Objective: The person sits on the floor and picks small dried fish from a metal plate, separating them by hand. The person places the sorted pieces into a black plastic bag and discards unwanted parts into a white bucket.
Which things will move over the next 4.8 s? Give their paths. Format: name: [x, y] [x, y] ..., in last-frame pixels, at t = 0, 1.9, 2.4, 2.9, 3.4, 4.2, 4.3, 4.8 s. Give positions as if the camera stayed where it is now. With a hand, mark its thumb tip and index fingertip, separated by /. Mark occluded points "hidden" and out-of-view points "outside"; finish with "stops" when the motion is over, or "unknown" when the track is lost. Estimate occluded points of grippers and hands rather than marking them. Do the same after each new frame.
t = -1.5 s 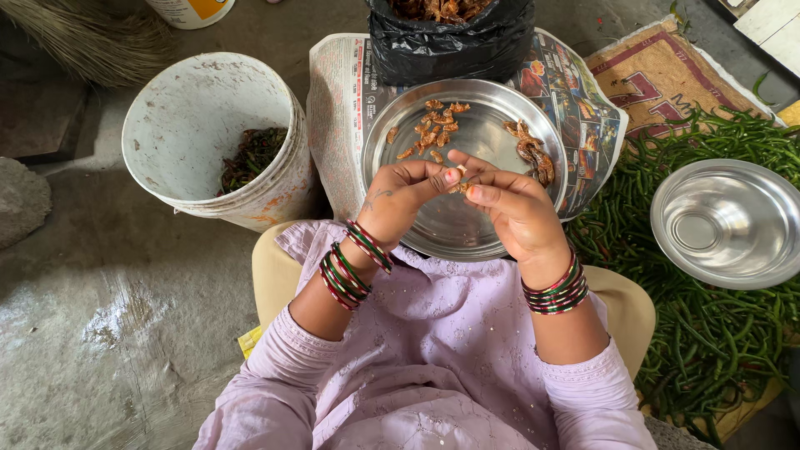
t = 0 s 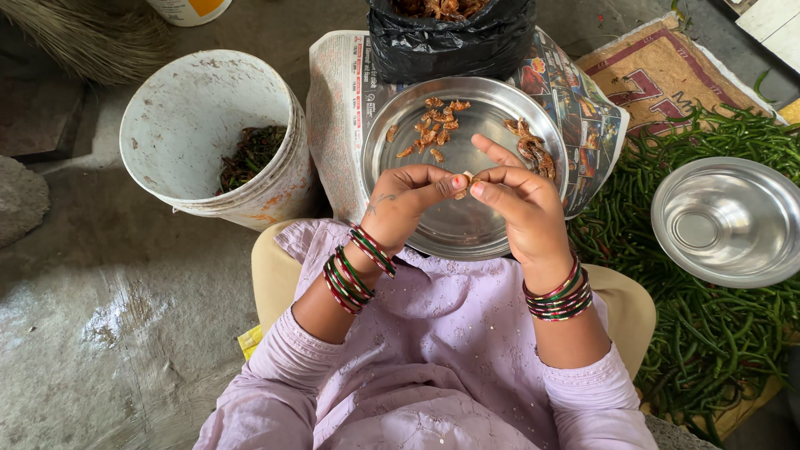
right hand: [480, 190]/[472, 184] [566, 160]/[565, 149] [442, 71]/[433, 60] [231, 71]/[248, 70] [218, 57]/[215, 41] outside [449, 67]/[440, 34] [531, 170]/[521, 163]

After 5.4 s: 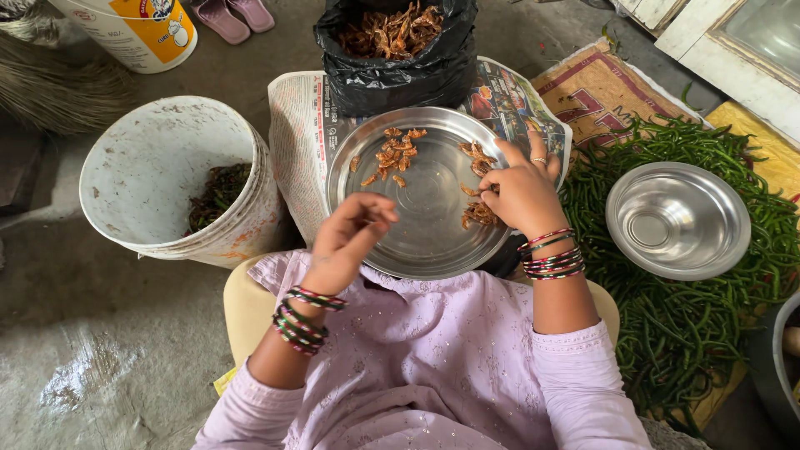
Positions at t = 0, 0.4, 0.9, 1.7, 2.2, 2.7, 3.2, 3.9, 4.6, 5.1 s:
small dried fish: [471, 191] [456, 200] [455, 197] [432, 189] [442, 187] [444, 181] [446, 183] [414, 176] [445, 192] [448, 202]
left hand: [381, 228]/[390, 207] [448, 202]/[451, 189] [440, 201]/[440, 196] [425, 183]/[435, 185] [426, 181]/[434, 178] [433, 183]/[441, 179] [432, 185]/[442, 178] [408, 180]/[422, 182] [440, 203]/[436, 195] [439, 203]/[449, 205]
right hand: [485, 198]/[485, 191] [470, 209]/[466, 204] [468, 204]/[463, 197] [463, 189]/[461, 183] [454, 197]/[447, 193] [448, 195]/[446, 189] [454, 197]/[448, 193] [447, 198]/[454, 190] [457, 197]/[452, 190] [463, 191]/[455, 190]

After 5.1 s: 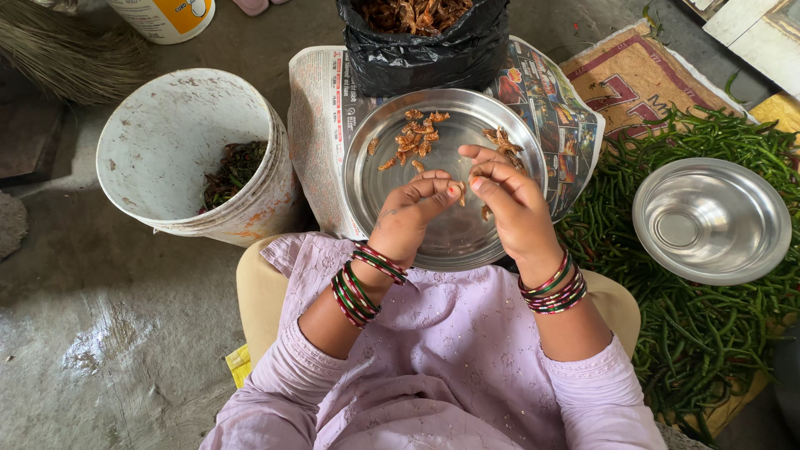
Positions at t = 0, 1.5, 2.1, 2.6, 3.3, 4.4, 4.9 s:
round steel plate: [445, 177] [445, 177] [427, 175] [442, 177] [430, 182] [496, 207] [496, 207]
newspaper sheet: [445, 135] [445, 135] [407, 126] [423, 128] [405, 141] [463, 155] [463, 155]
black plastic bag of dried fish: [424, 34] [424, 34] [408, 12] [431, 11] [399, 22] [419, 12] [419, 12]
black round tub: hidden hidden [508, 244] [496, 246] [425, 251] [468, 276] [468, 276]
left hand: [452, 195]/[462, 197] [323, 219]/[313, 205] [326, 230]/[305, 218] [372, 238]/[360, 217] [337, 215]/[319, 208] [255, 410]/[221, 400] unknown
right hand: [478, 183]/[469, 181] [189, 99]/[189, 75] [565, 215]/[563, 223] [549, 212]/[545, 212] [544, 198]/[542, 191] outside outside

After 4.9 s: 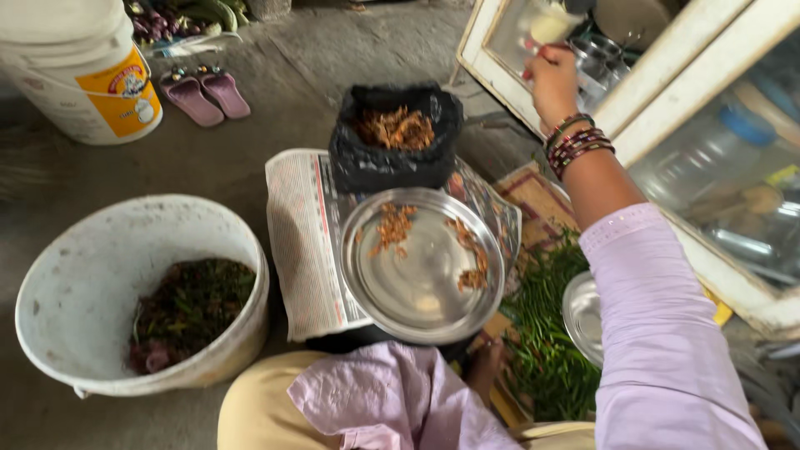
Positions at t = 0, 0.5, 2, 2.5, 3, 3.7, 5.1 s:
round steel plate: [421, 265] [421, 265] [421, 265] [421, 265] [421, 265] [421, 265] [457, 275]
newspaper sheet: [385, 241] [385, 241] [385, 241] [385, 241] [385, 241] [385, 241] [441, 244]
black plastic bag of dried fish: [395, 136] [395, 136] [395, 136] [395, 136] [395, 136] [395, 136] [450, 156]
black round tub: [394, 340] [394, 340] [394, 340] [394, 340] [394, 340] [394, 340] [473, 332]
right hand: [533, 58]/[544, 51] outside [488, 213]/[478, 175] [358, 217]/[340, 189] [291, 177]/[202, 130] [624, 260]/[625, 232] [513, 231]/[519, 211]

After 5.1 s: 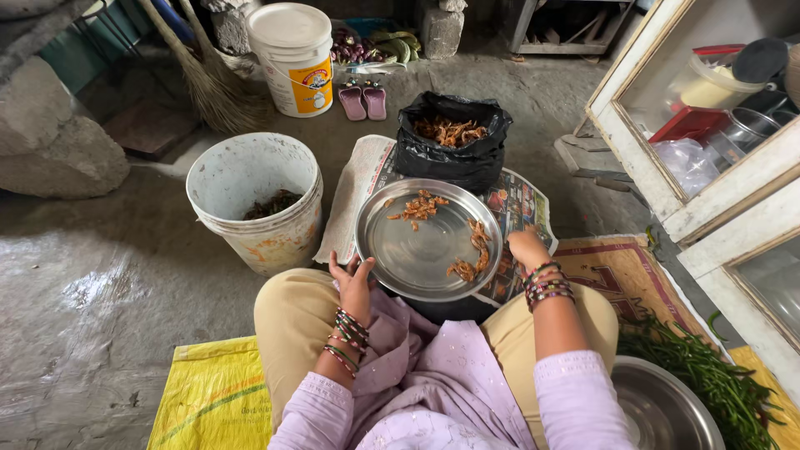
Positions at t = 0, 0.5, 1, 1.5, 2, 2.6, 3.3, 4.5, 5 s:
round steel plate: [429, 239] [441, 235] [434, 238] [444, 229] stops
newspaper sheet: [435, 219] [431, 206] [436, 212] [452, 204] stops
black plastic bag of dried fish: [452, 141] [445, 124] [452, 133] [465, 126] stops
black round tub: [438, 306] [437, 304] [447, 307] [456, 300] stops
small dried fish: hidden hidden hidden hidden [475, 260] [445, 224] [448, 227] [454, 220] [452, 218]
left hand: [369, 261]/[335, 253] [389, 259]/[340, 233] [375, 253]/[334, 225] [364, 268]/[351, 248] [353, 284]/[350, 273] [442, 236]/[425, 212] [442, 232]/[433, 188] [287, 204]/[284, 166] [303, 205]/[302, 180]
right hand: [513, 237]/[534, 227] [516, 230]/[534, 219] [507, 235]/[525, 219] [475, 269]/[472, 261] [481, 256]/[479, 250] [459, 220]/[455, 220] [454, 232]/[450, 217] [463, 223]/[461, 219] [463, 219]/[459, 213]

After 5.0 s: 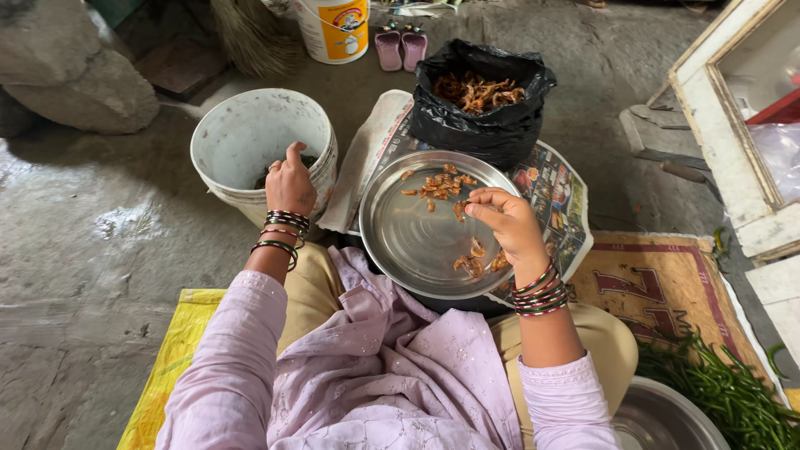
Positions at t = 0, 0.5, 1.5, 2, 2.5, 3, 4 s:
small dried fish: [460, 209] [454, 207] [434, 211] [411, 204] [409, 203] [427, 204] [433, 212]
left hand: [302, 174]/[301, 146] [434, 201]/[430, 178] [431, 212]/[433, 188] [399, 200]/[393, 187] [395, 201]/[390, 187] [416, 205]/[408, 188] [418, 207]/[410, 195]
right hand: [472, 211]/[469, 203] [469, 210]/[466, 202] [481, 199]/[478, 195] [389, 80]/[396, 70] [372, 111]/[377, 91] [434, 209]/[434, 200] [440, 209]/[433, 213]

